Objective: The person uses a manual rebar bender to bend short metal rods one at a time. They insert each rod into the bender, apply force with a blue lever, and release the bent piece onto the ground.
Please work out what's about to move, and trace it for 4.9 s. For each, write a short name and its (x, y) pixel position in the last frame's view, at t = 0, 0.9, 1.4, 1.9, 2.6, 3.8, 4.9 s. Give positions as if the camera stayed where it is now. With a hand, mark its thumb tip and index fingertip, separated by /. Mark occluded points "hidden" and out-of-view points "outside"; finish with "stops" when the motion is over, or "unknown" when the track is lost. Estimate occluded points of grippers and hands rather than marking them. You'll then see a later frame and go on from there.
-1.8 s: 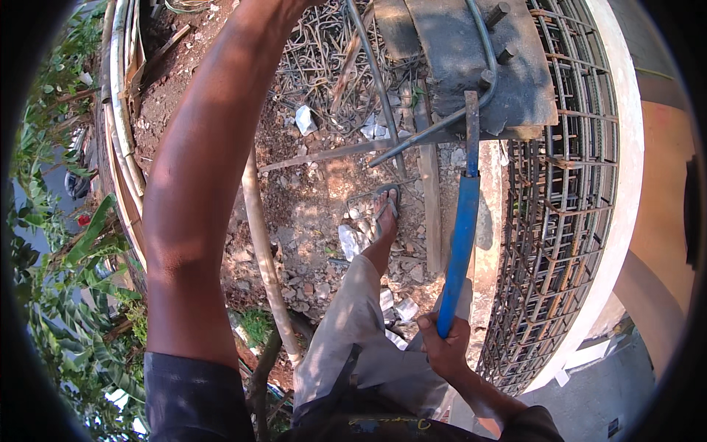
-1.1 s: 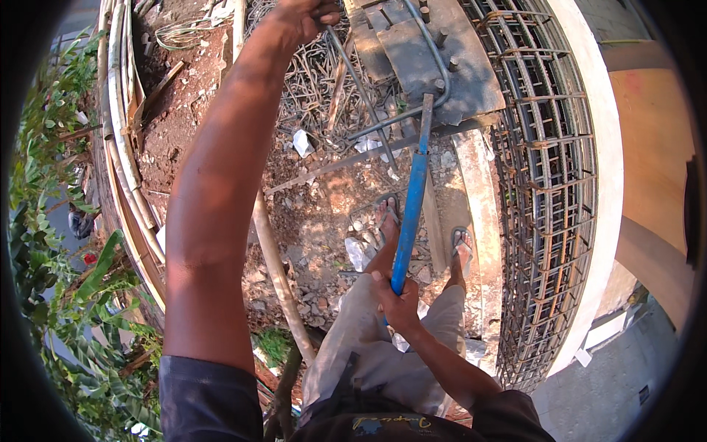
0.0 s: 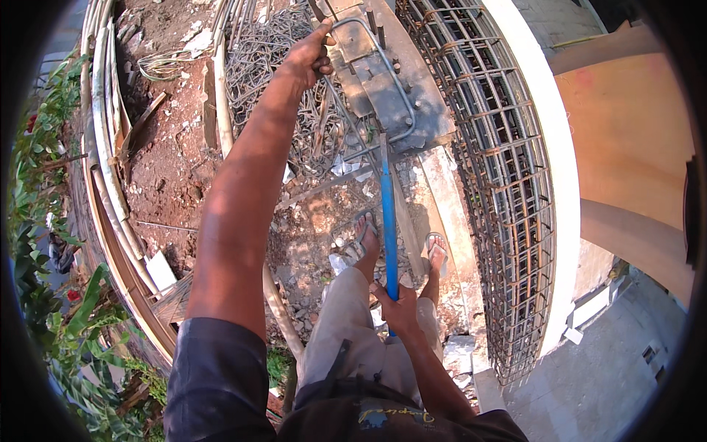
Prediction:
blue-handled rebar bending lever: (389, 221) (472, 223) (483, 194) (485, 175) (490, 162) (491, 163) (454, 204)
bent rectangular rebar stirrup: (370, 88) (358, 158) (346, 126) (347, 124) (344, 124) (346, 123) (351, 117)
left hand: (328, 21)/(332, 42) (289, 184)/(302, 169) (274, 145)/(293, 142) (276, 119)/(284, 131) (282, 111)/(286, 121) (350, 96)/(332, 106) (349, 89)/(326, 108)
right hand: (374, 286)/(380, 298) (427, 278)/(432, 293) (474, 267)/(481, 277) (532, 205)/(541, 213) (538, 184)/(550, 194) (544, 190)/(554, 196) (478, 258)/(489, 277)

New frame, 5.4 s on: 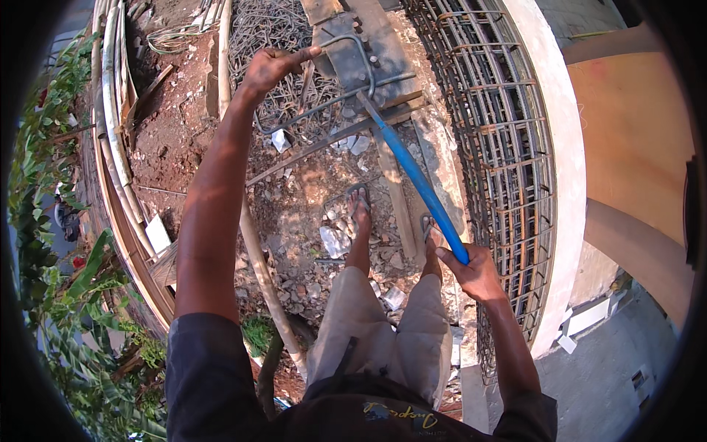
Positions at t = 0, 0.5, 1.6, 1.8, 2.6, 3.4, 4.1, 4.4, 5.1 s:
blue-handled rebar bending lever: (418, 179) (391, 182) (457, 226) (444, 221) (438, 210) (471, 156) (474, 132) (470, 133) (437, 174)
bent rectangular rebar stirrup: (320, 80) (318, 80) (299, 79) (295, 45) (337, 48) (338, 50) (334, 49) (333, 50) (349, 47)
left hand: (314, 56)/(295, 74) (314, 55)/(294, 77) (282, 112)/(258, 80) (290, 89)/(275, 47) outside/(290, 7) outside/(294, 11) outside/(291, 14) outside/(289, 15) outside/(298, 9)
right hand: (441, 253)/(453, 266) (406, 258)/(422, 270) (418, 280)/(417, 296) (397, 274)/(395, 287) (388, 277)/(389, 290) (519, 207)/(533, 220) (534, 162)/(556, 174) (530, 165)/(553, 178) (458, 238)/(477, 241)

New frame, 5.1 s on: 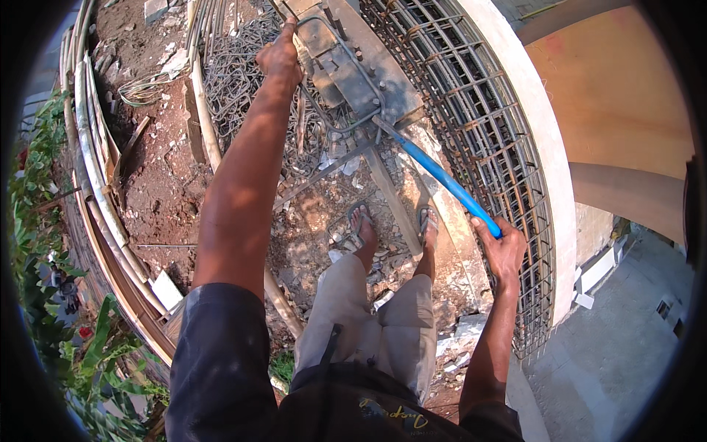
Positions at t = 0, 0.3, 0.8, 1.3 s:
blue-handled rebar bending lever: (441, 176) (441, 181) (421, 188) (358, 209)
bent rectangular rebar stirrup: (337, 75) (341, 78) (330, 89) (329, 100)
left hand: (296, 21)/(281, 45) (287, 25)/(278, 49) (281, 24)/(287, 38) (289, 23)/(285, 40)
right hand: (473, 225)/(489, 224) (474, 229)/(488, 223) (457, 250)/(461, 254) (353, 262)/(364, 278)

